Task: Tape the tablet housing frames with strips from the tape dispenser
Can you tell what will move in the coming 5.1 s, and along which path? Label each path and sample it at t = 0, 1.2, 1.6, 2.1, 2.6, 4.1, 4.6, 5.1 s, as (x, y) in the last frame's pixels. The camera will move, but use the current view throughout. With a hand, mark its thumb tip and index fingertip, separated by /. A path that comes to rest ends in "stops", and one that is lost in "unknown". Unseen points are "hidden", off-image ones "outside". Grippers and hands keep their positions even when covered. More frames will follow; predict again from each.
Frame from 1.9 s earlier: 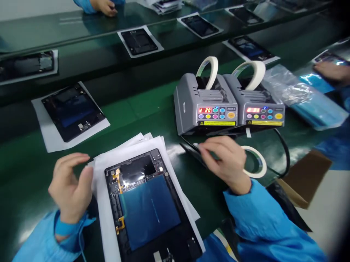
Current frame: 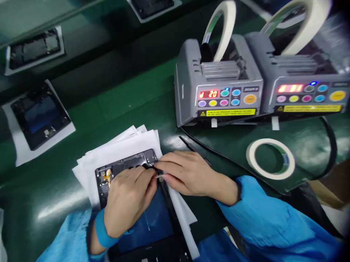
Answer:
black tablet housing frame on white sheet: (39, 115) (39, 115) (39, 115) (39, 115) (39, 115) outside (19, 174) (60, 205)
small white tape strip: (160, 175) (157, 190) (157, 194) (151, 167) (151, 166) (147, 176) stops
left hand: (154, 178)/(154, 177) (149, 176)/(148, 177) (145, 182)/(148, 178) (144, 183)/(148, 178) (145, 184)/(149, 179) outside unknown
right hand: (163, 175)/(156, 168) (160, 188)/(154, 171) (160, 193)/(154, 173) (156, 170)/(153, 162) (156, 168)/(153, 163) (157, 186)/(148, 175) (229, 168)/(228, 156) (279, 132)/(270, 128)

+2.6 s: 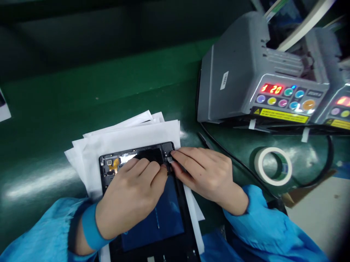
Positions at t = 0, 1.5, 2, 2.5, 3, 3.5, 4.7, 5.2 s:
black tablet housing frame on white sheet: (2, 98) outside outside (37, 192) (63, 200) (63, 200) (63, 200) (39, 222)
small white tape strip: (171, 159) (164, 169) stops
small white tape strip: hidden hidden hidden (345, 138) (80, 204) (72, 174) (88, 204) (88, 204)
left hand: (160, 178)/(164, 172) outside unknown
right hand: (175, 161)/(172, 155) (175, 182)/(164, 168) (269, 172)/(278, 160) (319, 141)/(308, 135) (128, 186)/(118, 176) (114, 166)/(111, 160) (174, 200)/(170, 173) (165, 197)/(156, 171)

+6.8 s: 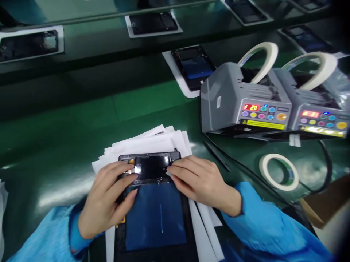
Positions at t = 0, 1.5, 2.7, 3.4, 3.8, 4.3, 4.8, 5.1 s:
small white tape strip: (169, 173) (178, 161) (198, 186) (198, 179) (194, 174) (191, 176) (193, 182) (191, 183)
left hand: (129, 187)/(137, 176) (133, 187)/(137, 178) (182, 172)/(176, 176) (180, 173)/(176, 177) (184, 174)/(181, 175) (184, 174)/(184, 175) (186, 176)/(184, 178) (185, 174)/(183, 178)
right hand: (174, 175)/(167, 170) (183, 163)/(179, 158) (204, 186)/(196, 178) (206, 181)/(198, 174) (201, 173)/(193, 168) (196, 174)/(189, 167) (197, 180)/(187, 168) (195, 183)/(185, 168)

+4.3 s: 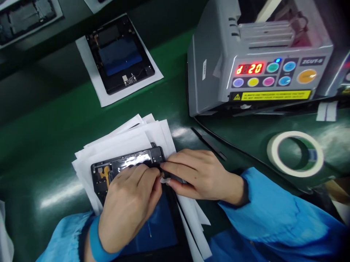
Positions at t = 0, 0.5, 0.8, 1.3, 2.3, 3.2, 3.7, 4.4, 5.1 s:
small white tape strip: (165, 180) (167, 189) (167, 191) (175, 190) (174, 188) (172, 192) (167, 207) (164, 201) (165, 203)
left hand: (157, 178)/(158, 178) (160, 181)/(160, 181) (158, 178)/(158, 182) (164, 180)/(163, 178) (161, 183)/(163, 181) (162, 181)/(163, 182) (154, 192)/(156, 186) (151, 193)/(157, 188) (156, 193)/(155, 192)
right hand: (170, 178)/(163, 168) (171, 185)/(162, 170) (170, 188)/(160, 169) (174, 188)/(163, 168) (173, 187)/(165, 168) (170, 188)/(166, 172) (170, 201)/(165, 182) (169, 199)/(162, 180) (169, 199)/(162, 185)

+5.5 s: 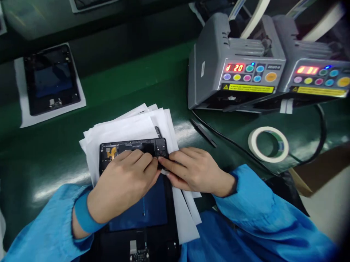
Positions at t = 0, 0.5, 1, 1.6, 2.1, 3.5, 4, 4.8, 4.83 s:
small white tape strip: (165, 172) (163, 153) (163, 154) (161, 153) (161, 154) (159, 159) stops
small white tape strip: hidden hidden hidden hidden hidden (183, 179) (105, 153) (109, 151) (108, 151)
left hand: (160, 170)/(154, 165) (151, 173)/(154, 168) (151, 172)/(154, 168) (149, 172)/(152, 170) (152, 172)/(152, 168) (103, 180)/(105, 161) (104, 179)/(108, 161) stops
right hand: (168, 172)/(161, 159) (165, 156)/(163, 150) (166, 156)/(164, 152) (165, 156)/(164, 152) (163, 157)/(161, 155) (192, 184)/(186, 177) (110, 154)/(111, 151) (114, 158)/(115, 154) (114, 159)/(114, 155)

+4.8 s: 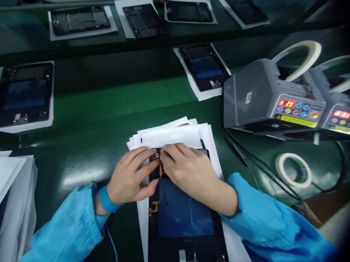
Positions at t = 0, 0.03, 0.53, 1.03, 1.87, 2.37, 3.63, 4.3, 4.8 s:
black tablet housing frame on white sheet: (185, 210) (185, 210) (185, 210) (175, 214) (81, 218) (86, 209) (60, 188) stops
black tablet housing frame on white sheet: (26, 95) (26, 95) (26, 95) (26, 95) outside outside (189, 191) (206, 181) (206, 181)
small white tape strip: (206, 167) (206, 167) (206, 167) (202, 175) (127, 184) (77, 190) (80, 176) hidden hidden
small white tape strip: (162, 153) (161, 153) (163, 156) (156, 153) (29, 181) (30, 184) (8, 194) hidden hidden
left hand: (154, 178)/(159, 163) (154, 178)/(159, 163) (127, 201)/(128, 176) (152, 238)/(155, 207) (25, 232)/(15, 209) (27, 232)/(14, 210) outside/(207, 261) (201, 234)/(213, 223) (221, 234)/(216, 225)
right hand: (166, 159)/(163, 156) (166, 160)/(163, 157) (223, 193)/(230, 164) (202, 216)/(200, 181) (7, 150)/(10, 140) (27, 139)/(25, 130) (220, 230)/(219, 238) (274, 137)/(277, 121) (279, 127)/(275, 121)

